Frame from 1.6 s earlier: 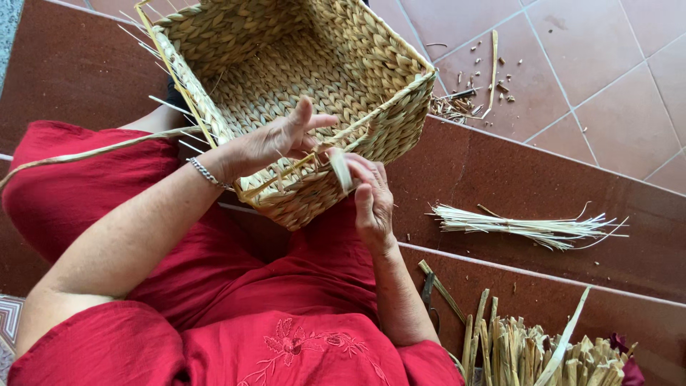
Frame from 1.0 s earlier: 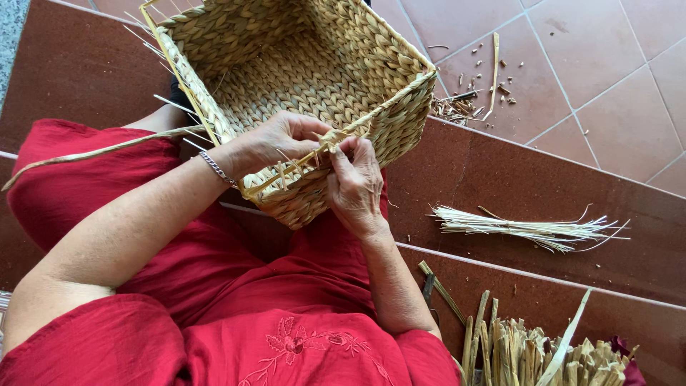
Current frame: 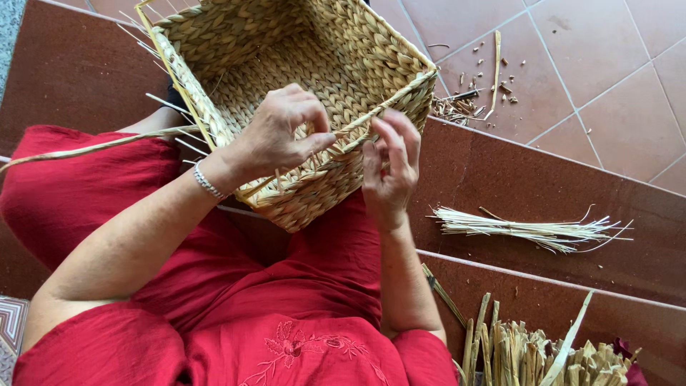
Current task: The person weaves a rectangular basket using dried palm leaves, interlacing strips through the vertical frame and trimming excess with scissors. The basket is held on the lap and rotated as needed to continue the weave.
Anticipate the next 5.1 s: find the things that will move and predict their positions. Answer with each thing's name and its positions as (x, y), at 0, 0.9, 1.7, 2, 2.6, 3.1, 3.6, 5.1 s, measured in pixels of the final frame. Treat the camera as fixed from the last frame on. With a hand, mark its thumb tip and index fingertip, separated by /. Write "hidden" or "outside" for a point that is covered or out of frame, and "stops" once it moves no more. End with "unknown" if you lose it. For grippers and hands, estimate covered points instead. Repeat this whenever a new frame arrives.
left hand: (334, 140)/(320, 135) (334, 146)/(324, 154) (316, 151)/(316, 153) (315, 149)/(314, 150) (320, 149)/(328, 130) (322, 159)/(321, 149) (322, 155)/(325, 150) (315, 151)/(318, 151)
right hand: (367, 139)/(369, 121) (359, 126)/(360, 116) (349, 131)/(357, 121) (350, 130)/(359, 121) (348, 131)/(359, 117) (348, 132)/(360, 117) (348, 154)/(355, 143) (328, 174)/(344, 151)

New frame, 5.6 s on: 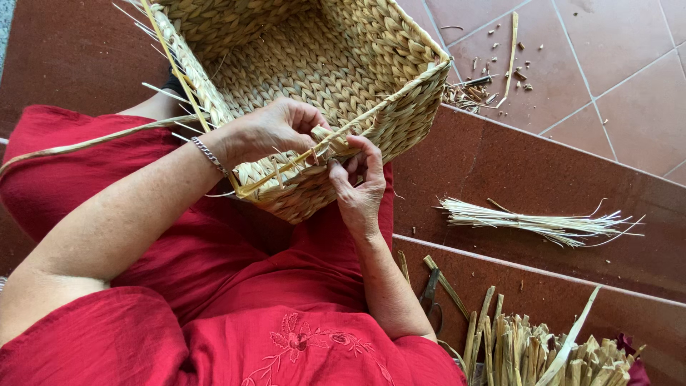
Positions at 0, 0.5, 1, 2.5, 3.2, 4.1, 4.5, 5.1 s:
left hand: (320, 149)/(329, 139) (333, 155)/(331, 146) (327, 151)/(336, 142) (326, 161)/(318, 155) (306, 156)/(323, 131) (318, 143)/(320, 138) (318, 145)/(327, 139) (315, 160)/(319, 162)
right hand: (333, 163)/(350, 139) (334, 163)/(354, 151) (330, 168)/(340, 162) (350, 183)/(334, 171) (331, 158)/(327, 149) (340, 174)/(330, 162) (339, 178)/(326, 165) (322, 171)/(335, 163)

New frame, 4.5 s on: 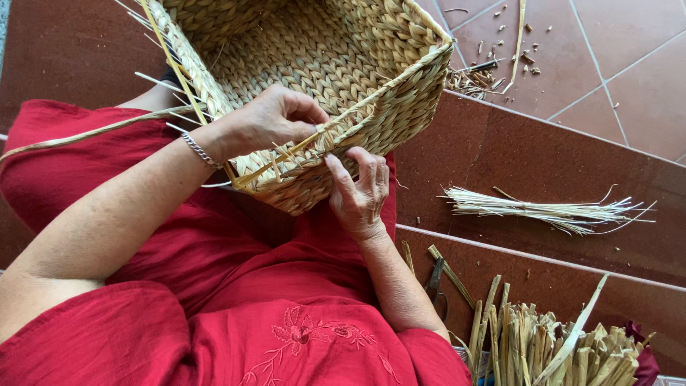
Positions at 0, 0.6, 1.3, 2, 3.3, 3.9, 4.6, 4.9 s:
rectangular woven basket: (298, 84) (298, 82) (297, 81) (297, 81) (308, 77) (329, 66) (314, 60) (303, 78)
left hand: (319, 135)/(328, 129) (317, 150)/(321, 152) (322, 144)/(326, 129) (316, 158)/(316, 149) (297, 139)/(303, 120) (280, 193)/(245, 154) (220, 121)/(185, 93) (181, 118)/(146, 87)
right hand: (341, 168)/(328, 155) (324, 161)/(337, 153) (332, 177)/(338, 176) (325, 169)/(331, 176) (349, 172)/(346, 160) (427, 90)/(478, 68) (414, 121)/(445, 94) (403, 141)/(434, 114)

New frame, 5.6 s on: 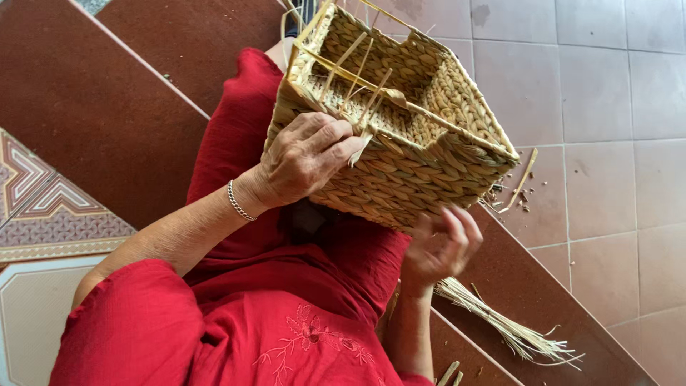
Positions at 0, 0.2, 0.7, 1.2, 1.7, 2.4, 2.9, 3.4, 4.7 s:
left hand: (349, 153)/(360, 138) (354, 130)/(359, 118) (366, 128)/(374, 113) (359, 109)/(354, 106) (368, 120)/(363, 125) (342, 145)/(342, 134) (338, 158)/(329, 154) (336, 152)/(323, 154) (371, 125)/(359, 116)
right hand: (423, 213)/(445, 209) (390, 176)/(400, 163) (372, 143)/(378, 130) (364, 139)/(378, 123) (373, 143)/(372, 125) (363, 141)/(366, 123) (359, 143)/(357, 137) (354, 141)/(354, 136) (385, 124)/(395, 120)

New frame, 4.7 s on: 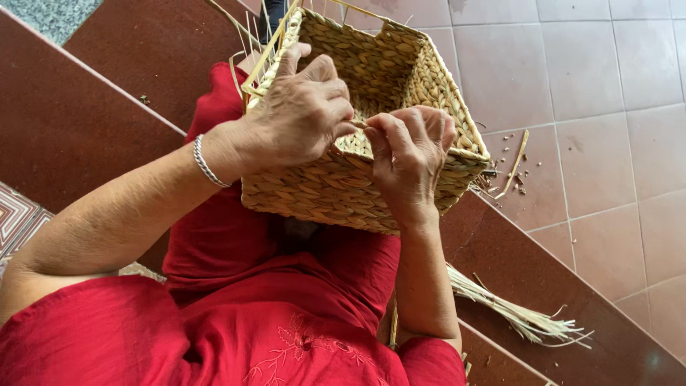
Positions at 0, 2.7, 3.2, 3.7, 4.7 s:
rectangular woven basket: (362, 124) hidden (373, 149) (369, 135) (373, 131)
long dried palm leaf strip: hidden (386, 353) (415, 305) (459, 235) (382, 175)
right hand: (367, 127)/(376, 122) (397, 327)/(398, 326) (386, 264)/(394, 255) (395, 197)/(392, 185) (359, 169)/(386, 171)

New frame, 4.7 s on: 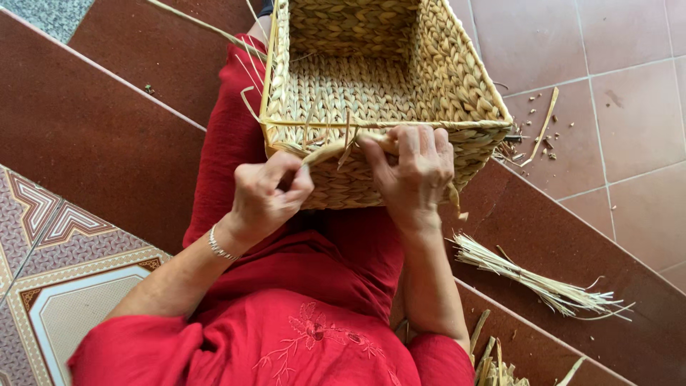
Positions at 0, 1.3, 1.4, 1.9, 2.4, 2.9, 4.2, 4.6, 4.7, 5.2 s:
long dried palm leaf strip: (388, 144) (360, 178) (356, 178) (284, 213) (324, 201) (269, 175) (303, 134) (306, 130) (305, 129) (319, 179)
left hand: (303, 169)/(297, 174) (308, 199)/(331, 182) (333, 200)/(357, 182) (319, 196)/(321, 176) (348, 152)/(335, 141) (340, 193)/(350, 172) (283, 124)/(273, 115) (283, 114)/(270, 107) (283, 114)/(270, 108) (292, 193)/(272, 161)
right hand: (364, 139)/(392, 139) (343, 219)/(354, 208) (326, 231)/(334, 221) (355, 168)/(339, 146) (362, 146)/(358, 132) (342, 151)/(338, 142) (359, 142)/(337, 127) (419, 121)/(411, 110) (417, 125)/(410, 116) (374, 156)/(373, 147)

